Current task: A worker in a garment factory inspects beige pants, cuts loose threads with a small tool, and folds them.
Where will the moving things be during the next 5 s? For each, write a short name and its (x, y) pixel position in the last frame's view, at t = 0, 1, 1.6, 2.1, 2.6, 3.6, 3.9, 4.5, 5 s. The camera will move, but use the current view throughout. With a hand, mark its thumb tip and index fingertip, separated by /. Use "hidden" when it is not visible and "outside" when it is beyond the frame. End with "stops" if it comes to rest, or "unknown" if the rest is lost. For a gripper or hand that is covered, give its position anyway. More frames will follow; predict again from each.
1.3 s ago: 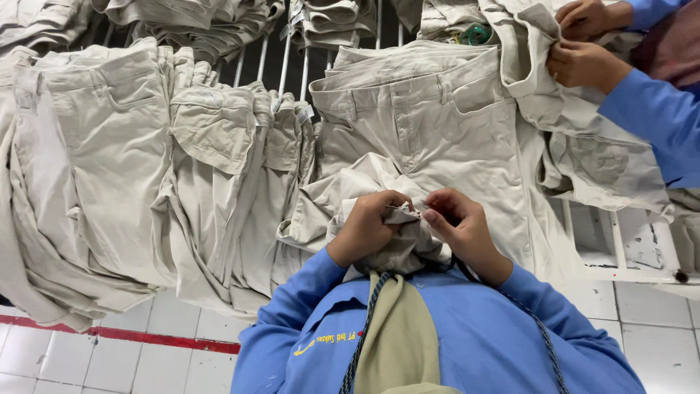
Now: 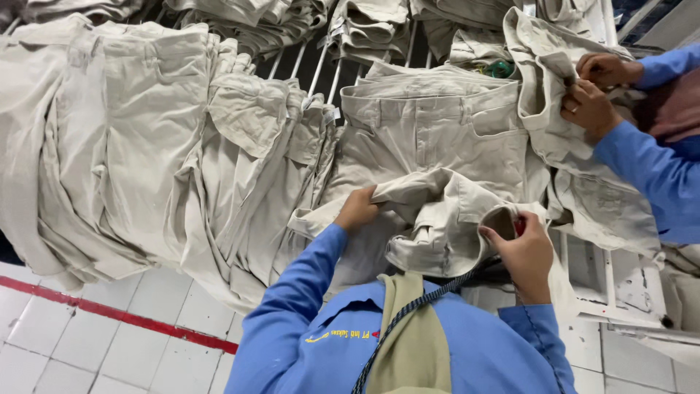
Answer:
beige pants: (427, 224) (373, 212) (362, 207) (372, 200) (376, 206) (378, 198) (376, 195) (370, 193) (392, 202)
small red thread snips: (518, 227) hidden (422, 229) (405, 235) (439, 228) (423, 250) (420, 230) (440, 229) (457, 227)
left hand: (384, 211)/(388, 189) (385, 254)/(389, 251) (372, 239)/(387, 237) (405, 231)/(429, 232) (363, 241)/(379, 231) (380, 253)/(387, 251) (394, 237)/(402, 229) (398, 225)/(394, 218) (340, 234)/(353, 218)
right hand: (481, 237)/(522, 222) (397, 275)/(427, 284) (398, 228)/(418, 246) (396, 227)/(397, 217) (410, 219)/(410, 218) (400, 236)/(406, 227) (395, 224)/(401, 223) (395, 232)/(391, 212) (451, 240)/(438, 210)

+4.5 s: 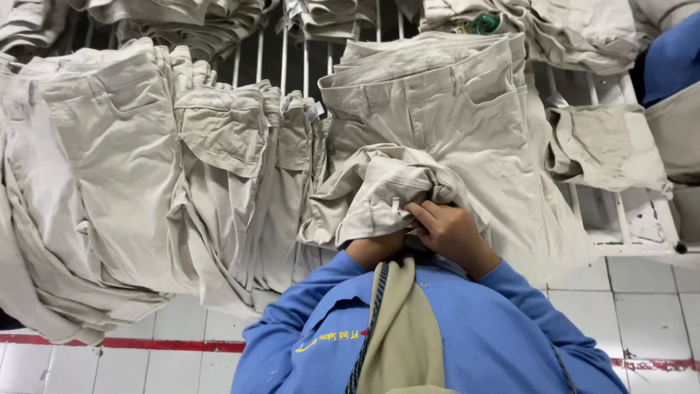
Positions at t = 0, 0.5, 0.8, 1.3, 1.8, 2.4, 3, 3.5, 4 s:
beige pants: (383, 197) (405, 197) (400, 214) (429, 185) (413, 167) (408, 173) (412, 188) (418, 176) (422, 161)
small red thread snips: (469, 226) (485, 221) (556, 207) (636, 139) (521, 232) (507, 227) (522, 243) (526, 225) (522, 194)
left hand: (423, 230)/(416, 222) (354, 235)/(362, 215) (250, 218)/(257, 218) (289, 116)/(287, 104) (342, 224)/(315, 205) (298, 208)/(302, 214) (287, 242)/(282, 231) (392, 186)/(394, 174) (421, 178)/(425, 171)
right hand: (415, 230)/(408, 211) (479, 233)/(463, 207) (541, 207)/(548, 186) (593, 153)/(609, 112) (501, 230)/(511, 230) (485, 225)/(497, 224) (498, 248)/(512, 249) (511, 228)/(519, 231) (515, 192)/(520, 191)

